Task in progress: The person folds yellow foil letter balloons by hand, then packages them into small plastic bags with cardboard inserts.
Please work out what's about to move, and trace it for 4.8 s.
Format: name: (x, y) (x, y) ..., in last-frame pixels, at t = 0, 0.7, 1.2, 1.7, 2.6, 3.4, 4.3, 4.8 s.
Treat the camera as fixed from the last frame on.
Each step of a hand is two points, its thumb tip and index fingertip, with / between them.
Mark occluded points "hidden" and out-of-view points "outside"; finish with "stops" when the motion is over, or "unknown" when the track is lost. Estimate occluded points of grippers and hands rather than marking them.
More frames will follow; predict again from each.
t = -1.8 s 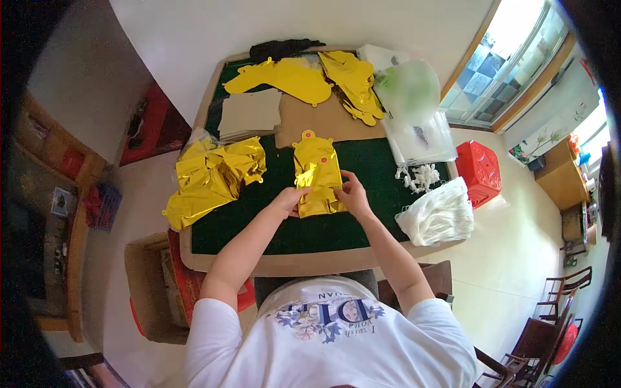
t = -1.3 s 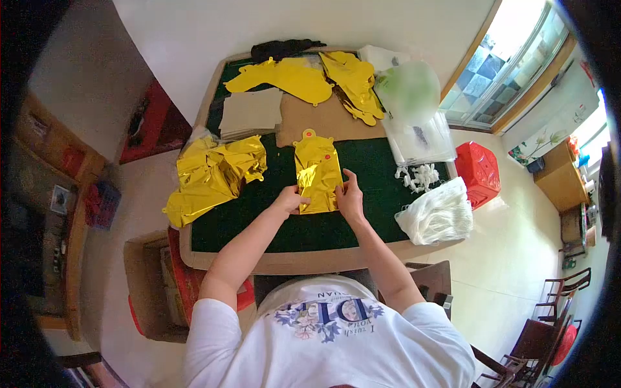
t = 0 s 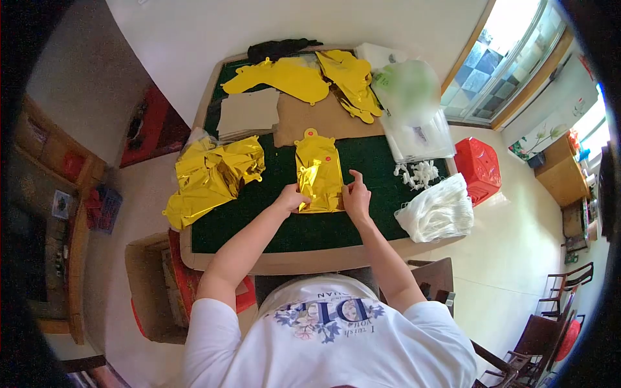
left hand: (311, 203)/(310, 191) (312, 202)/(312, 192) (309, 200)/(308, 191) (300, 200)/(294, 191) (309, 212)/(312, 201) (316, 196)/(313, 180) (324, 217)/(325, 202) (313, 204)/(318, 198)
right hand: (344, 185)/(352, 172) (343, 186)/(346, 173) (327, 188)/(327, 175) (320, 193)/(327, 175) (322, 190)/(327, 173) (328, 188)/(329, 174) (333, 191)/(329, 177) (345, 192)/(331, 183)

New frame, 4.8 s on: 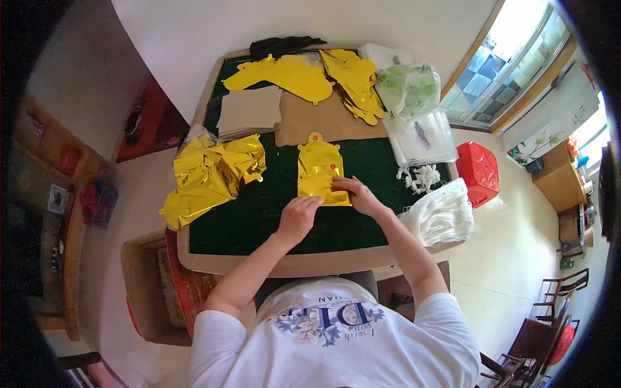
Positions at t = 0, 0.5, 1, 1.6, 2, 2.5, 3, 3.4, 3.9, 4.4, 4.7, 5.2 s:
gold foil letter balloon: (321, 174) (324, 197) (325, 199) (324, 210) (324, 214) (321, 191) stops
left hand: (316, 207)/(321, 201) (297, 219)/(307, 205) (301, 222)/(310, 210) (304, 226)/(309, 220) (304, 228)/(309, 223) (304, 204)/(301, 200) (303, 200)/(296, 195) (302, 200)/(295, 194) (297, 194)/(290, 186) (309, 189)/(306, 175) (307, 192)/(304, 176) (307, 192)/(296, 174)
right hand: (348, 194)/(333, 185) (345, 217)/(337, 206) (356, 227)/(338, 211) (348, 229)/(341, 216) (346, 225)/(341, 215) (345, 207)/(347, 197) (345, 203)/(347, 191) (316, 192)/(319, 175) (312, 197)/(317, 176) (314, 198)/(314, 178) (330, 187)/(331, 170) (329, 187)/(332, 169)

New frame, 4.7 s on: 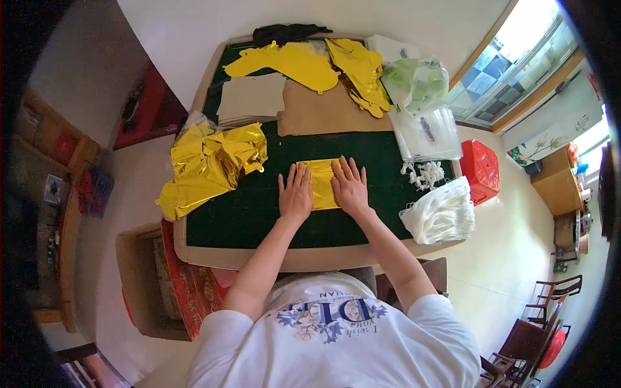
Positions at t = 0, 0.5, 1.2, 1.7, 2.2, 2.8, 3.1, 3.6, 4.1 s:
gold foil letter balloon: (322, 183) (321, 184) (323, 183) (323, 183) (323, 183) (323, 183) (325, 183) (335, 190) (334, 186)
grey cardboard insert card: (251, 97) (251, 97) (251, 97) (252, 95) (303, 176) (332, 253) (334, 229) (331, 202) (341, 192)
left hand: (310, 184)/(307, 168) (309, 185)/(299, 165) (293, 139)/(287, 122) (266, 111)/(267, 110) (245, 163)/(239, 171) (284, 172)/(290, 164) (319, 153)/(316, 155) (325, 164)/(321, 166) (294, 183)/(294, 176)
right hand: (333, 180)/(335, 162) (333, 180)/(336, 162) (362, 171)/(365, 157) (361, 171)/(364, 158) (380, 174)/(356, 179) (375, 256)/(371, 260) (372, 238)/(369, 241) (366, 204)/(364, 198) (348, 152)/(344, 150)

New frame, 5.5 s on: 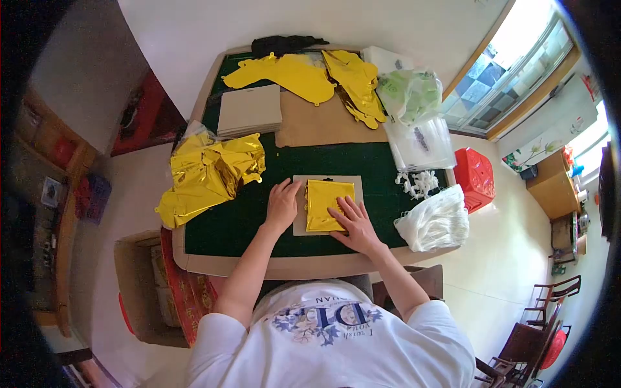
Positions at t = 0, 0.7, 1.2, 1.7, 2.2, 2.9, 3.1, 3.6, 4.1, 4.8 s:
left hand: (293, 194)/(298, 182) (304, 184)/(300, 179) (307, 189)/(304, 181) (318, 208)/(315, 187) (317, 208)/(316, 188) (318, 208)/(317, 188) (318, 208)/(317, 188) (324, 199)/(321, 181) (339, 203)/(338, 182) (340, 202)/(338, 182)
right hand: (334, 232)/(331, 208) (322, 208)/(318, 190) (322, 209)/(318, 190) (327, 205)/(322, 188) (409, 176)/(409, 175) (365, 199)/(362, 191) (366, 201)/(363, 194) (348, 213)/(346, 205) (366, 207)/(363, 193) (364, 200)/(364, 191)

